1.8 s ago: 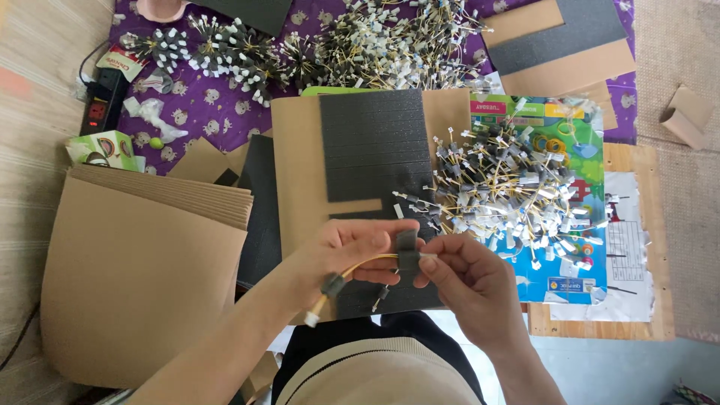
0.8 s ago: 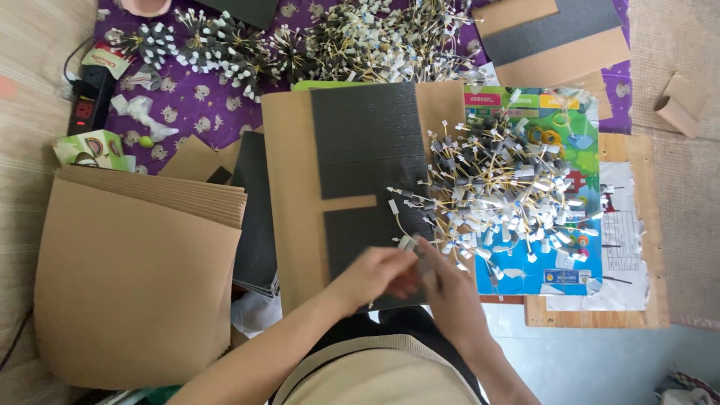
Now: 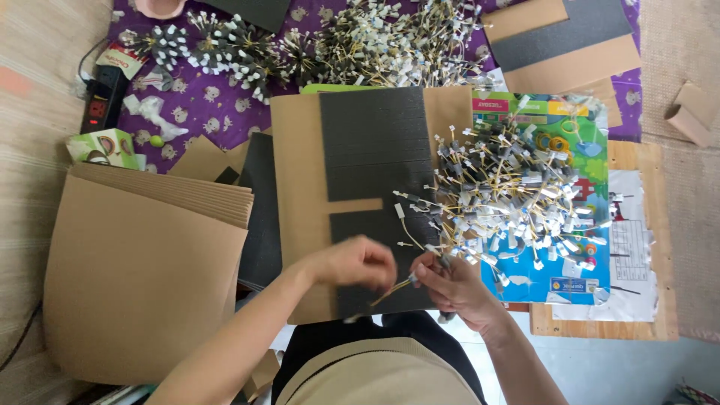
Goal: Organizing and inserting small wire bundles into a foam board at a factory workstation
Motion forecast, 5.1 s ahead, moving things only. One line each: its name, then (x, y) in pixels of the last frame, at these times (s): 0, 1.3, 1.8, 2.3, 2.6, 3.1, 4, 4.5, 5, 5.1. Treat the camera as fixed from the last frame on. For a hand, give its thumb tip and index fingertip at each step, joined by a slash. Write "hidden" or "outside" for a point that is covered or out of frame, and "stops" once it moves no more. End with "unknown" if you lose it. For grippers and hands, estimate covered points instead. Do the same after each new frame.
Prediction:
bunch of foam-wrapped wires: (446, 283) (415, 271) (413, 272) (429, 272) (448, 270) (455, 278) (457, 285) (470, 275) (452, 298) (456, 301)
yellow wire with white connectors: (390, 291) (381, 280) (380, 281) (381, 266) (387, 234) (387, 240) (386, 262) (387, 227) (378, 270) (383, 272)
dark gray foam strip: (357, 217) (357, 217) (359, 219) (316, 241) (366, 283) (372, 294) (403, 239) (419, 260) (395, 250) (405, 252)
left hand: (388, 281)/(393, 284) (370, 233)/(375, 213) (373, 233)/(376, 216) (342, 226)/(342, 205) (400, 251)/(388, 236) (406, 257)/(372, 246) (402, 235)/(396, 231) (397, 282)/(413, 273) (396, 217)/(395, 211) (405, 217)/(399, 212)
right hand: (419, 269)/(415, 276) (392, 255)/(387, 260) (391, 254)/(388, 260) (407, 244)/(404, 243) (419, 246)/(411, 237) (412, 265)/(412, 259) (412, 283)/(410, 276) (436, 254)/(434, 252) (411, 296)/(412, 286) (413, 298)/(416, 290)

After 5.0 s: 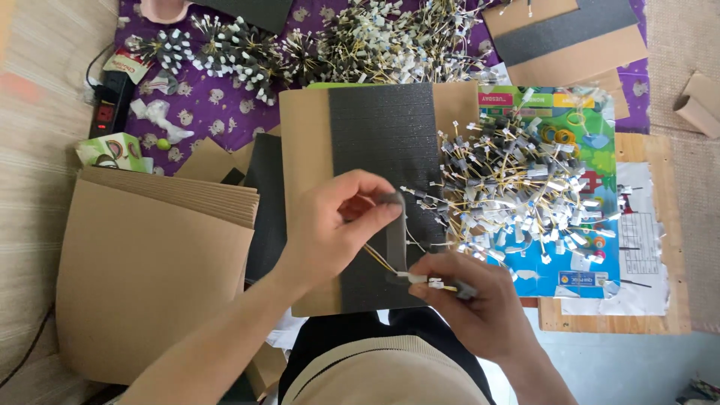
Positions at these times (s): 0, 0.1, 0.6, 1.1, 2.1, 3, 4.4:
bunch of foam-wrapped wires: (456, 288) (460, 291) (488, 269) (485, 283) (478, 281) (511, 289) (435, 258)
yellow wire with white connectors: (380, 260) (385, 261) (398, 224) (395, 217) (359, 275) hidden hidden
yellow wire with white connectors: (414, 240) (414, 240) (414, 240) (414, 240) (414, 240) (426, 249) (404, 206)
dark gray foam strip: (395, 234) (401, 234) (428, 263) (430, 251) (416, 265) hidden hidden
dark gray foam strip: hidden hidden hidden hidden (367, 226) (367, 226) (321, 230)
left hand: (398, 208)/(396, 202) (406, 208)/(401, 203) (429, 292)/(429, 286) (415, 263)/(431, 253) (419, 289)/(421, 248) (401, 228)/(407, 227) (342, 216)/(341, 199)
right hand: (415, 287)/(416, 277) (417, 289)/(420, 281) (442, 256)/(446, 254) (454, 264)/(450, 260) (438, 261)/(426, 268) (499, 243)/(469, 254) (417, 225)/(410, 222)

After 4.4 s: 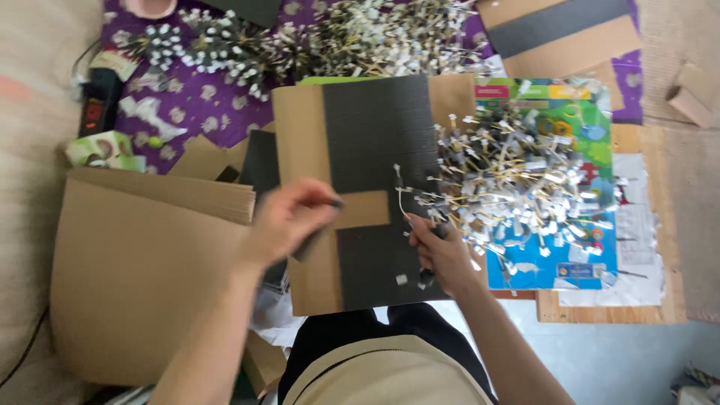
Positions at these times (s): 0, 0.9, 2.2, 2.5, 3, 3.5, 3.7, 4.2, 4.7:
bunch of foam-wrapped wires: (433, 254) (441, 284) (473, 288) (480, 299) (488, 307) (477, 299) (475, 304) (486, 297) (540, 285)
yellow wire with white connectors: (402, 202) (380, 197) (387, 228) (389, 221) (379, 240) (366, 263) (361, 276) hidden hidden
yellow wire with white connectors: hidden hidden hidden hidden hidden hidden hidden (434, 238) (460, 241)
dark gray foam strip: (317, 228) (400, 253) (426, 268) (435, 252) (434, 257) (423, 260) (422, 265) hidden hidden
left hand: (339, 213)/(337, 196) (414, 231)/(379, 234) (419, 295)/(426, 291) (414, 265)/(432, 259) (434, 300)/(454, 251) (427, 290)/(442, 250) (428, 291)/(435, 250) (465, 340)/(447, 340) (439, 245)/(433, 249)
right hand: (415, 221)/(407, 218) (405, 265)/(408, 258) (446, 263)/(452, 262) (460, 265)/(462, 266) (452, 280)/(455, 270) (448, 265)/(445, 266) (447, 263)/(438, 272) (453, 277)/(472, 290) (530, 255)/(513, 252)

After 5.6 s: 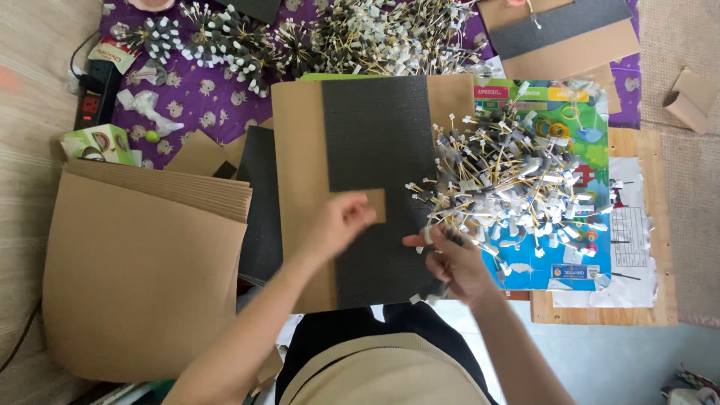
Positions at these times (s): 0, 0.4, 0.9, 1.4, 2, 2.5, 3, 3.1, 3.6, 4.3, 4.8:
bunch of foam-wrapped wires: (443, 264) (425, 270) (439, 260) (452, 275) (460, 279) (465, 301) (479, 294) (485, 290) (488, 293) (479, 291) (482, 288)
yellow wire with white connectors: (429, 225) (410, 206) (378, 218) (376, 208) (393, 205) (364, 268) (424, 249) (417, 243) (405, 219) (377, 267) (406, 230)
dark gray foam strip: (362, 231) (361, 230) (323, 234) (387, 269) (409, 249) (398, 259) (439, 256) (451, 280) (448, 240) (431, 255) (417, 263)
left hand: (368, 219)/(367, 210) (389, 242)/(380, 231) (340, 230)/(338, 198) (416, 240)/(388, 217) (415, 242)/(389, 240) (390, 234)/(396, 234) (444, 274)/(447, 247) (448, 297)/(456, 275) (441, 284)/(455, 243) (430, 275)/(432, 227) (433, 283)/(422, 261)
right hand: (433, 227)/(425, 235) (411, 236)/(406, 241) (414, 227)/(416, 226) (427, 241)/(426, 232) (428, 247)/(435, 255) (433, 289)/(428, 277) (448, 267)/(456, 272) (460, 260)/(464, 265) (463, 267)/(467, 260) (455, 248)/(448, 266) (468, 243)/(438, 245)

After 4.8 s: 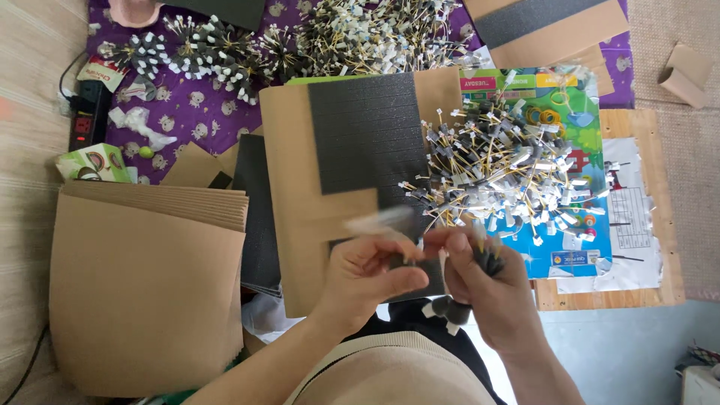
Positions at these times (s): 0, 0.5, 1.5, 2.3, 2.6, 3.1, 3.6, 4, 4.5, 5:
bunch of foam-wrapped wires: (472, 283) (491, 268) (443, 258) (536, 268) (487, 271) (477, 248) (453, 261) (454, 264) (467, 268) (463, 277)
yellow wire with white connectors: hidden hidden (433, 230) (480, 234) (429, 237) (413, 215) (395, 213) (393, 215) (387, 218) (388, 254)
dark gray foam strip: hidden (354, 242) (354, 242) (330, 234) (384, 249) (365, 244) (397, 241) (398, 243) (408, 231) (406, 223)
left hand: (423, 281)/(411, 259) (450, 308)/(458, 285) (370, 253)/(377, 233) (339, 236)/(344, 203) (391, 261)/(397, 215) (373, 240)/(372, 206) (413, 231)/(390, 218) (415, 231)/(386, 219) (378, 205)/(381, 193) (408, 215)/(418, 174)
right hand: (455, 239)/(427, 243) (475, 223)/(462, 250) (416, 244)/(426, 250) (512, 231)/(506, 249) (459, 244)/(460, 256) (455, 211)/(453, 237) (435, 232)/(429, 225) (426, 243)/(426, 239) (430, 258)/(432, 247) (424, 270)/(432, 273)

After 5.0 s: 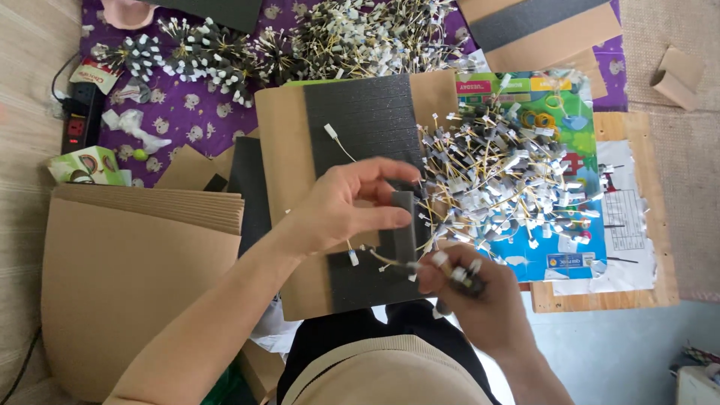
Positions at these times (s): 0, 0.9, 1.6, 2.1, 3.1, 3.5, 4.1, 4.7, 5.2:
bunch of foam-wrapped wires: (461, 281) (473, 294) (469, 291) (462, 280) (430, 238) (443, 262) (423, 273) (432, 280) (438, 280)
yellow wire with white connectors: (386, 259) (392, 224) (364, 269) (428, 265) hidden hidden hidden hidden hidden
yellow wire with white connectors: (322, 203) (322, 203) (322, 203) (322, 203) (388, 214) (423, 206) (388, 211) (367, 205) (358, 208)
yellow wire with white connectors: (328, 216) (328, 216) (328, 216) (328, 216) (361, 226) (333, 205) stops
dark gray foam strip: (404, 227) (424, 241) (412, 270) hidden hidden hidden hidden hidden hidden
dark gray foam strip: hidden hidden hidden (353, 255) (353, 255) (353, 255) (308, 247) (389, 256) (400, 250)
left hand: (406, 219)/(415, 178) (417, 279)/(423, 261) (416, 287)/(420, 245) (433, 291)/(415, 292) (377, 221)/(367, 220) (361, 230)/(357, 224) (289, 224)/(301, 233) (399, 252)/(380, 226) (407, 241)/(370, 245)
right hand: (422, 274)/(430, 276) (444, 269)/(447, 264) (439, 258)/(427, 275) (455, 264)/(432, 227) (407, 227)/(409, 225) (426, 229)/(416, 237) (401, 240)/(407, 249) (413, 250)/(410, 238) (410, 260)/(415, 250)

